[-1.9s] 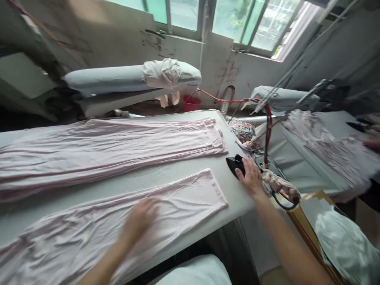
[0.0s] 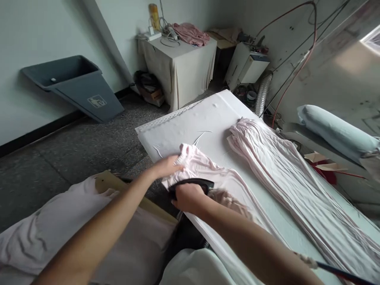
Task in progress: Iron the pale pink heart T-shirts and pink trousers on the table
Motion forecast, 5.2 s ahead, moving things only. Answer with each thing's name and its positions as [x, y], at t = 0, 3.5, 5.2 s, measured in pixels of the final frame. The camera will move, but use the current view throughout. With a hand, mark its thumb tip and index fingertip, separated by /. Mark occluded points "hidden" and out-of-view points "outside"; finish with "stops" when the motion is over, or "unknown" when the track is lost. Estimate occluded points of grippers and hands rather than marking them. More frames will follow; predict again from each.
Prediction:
black steam iron: [191, 188] outside outside
pale pink trousers: [297, 190] hidden outside

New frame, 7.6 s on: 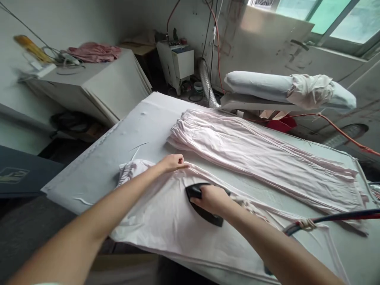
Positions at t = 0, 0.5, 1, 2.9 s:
black steam iron: [205, 203] [176, 195] [144, 237] outside
pale pink trousers: [190, 222] [179, 225] [182, 207] outside
left hand: [186, 167]/[179, 166] [103, 204]/[112, 205] [105, 213]/[121, 206] unknown
right hand: [191, 200]/[200, 199] [164, 191]/[180, 191] [121, 279]/[137, 254] unknown

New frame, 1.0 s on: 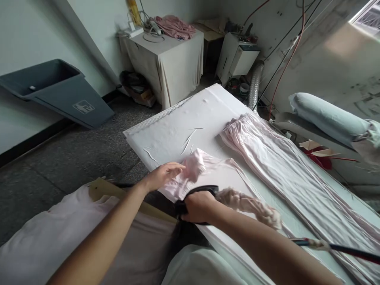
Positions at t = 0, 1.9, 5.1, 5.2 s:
black steam iron: [197, 201] outside stops
pale pink trousers: [229, 194] [115, 234] stops
pale pink trousers: [294, 180] [294, 180] outside outside

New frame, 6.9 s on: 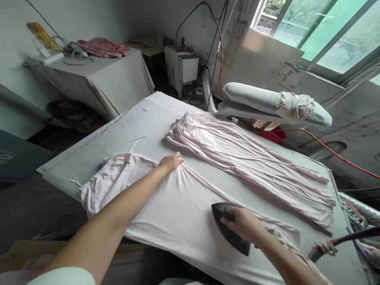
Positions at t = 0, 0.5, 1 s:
black steam iron: [232, 226] [154, 187] [121, 223]
pale pink trousers: [184, 210] [164, 217] [154, 198]
left hand: [182, 161]/[180, 160] [104, 187]/[96, 185] [96, 194]/[108, 191]
right hand: [224, 219]/[230, 222] [147, 183]/[160, 182] [100, 255]/[119, 236]

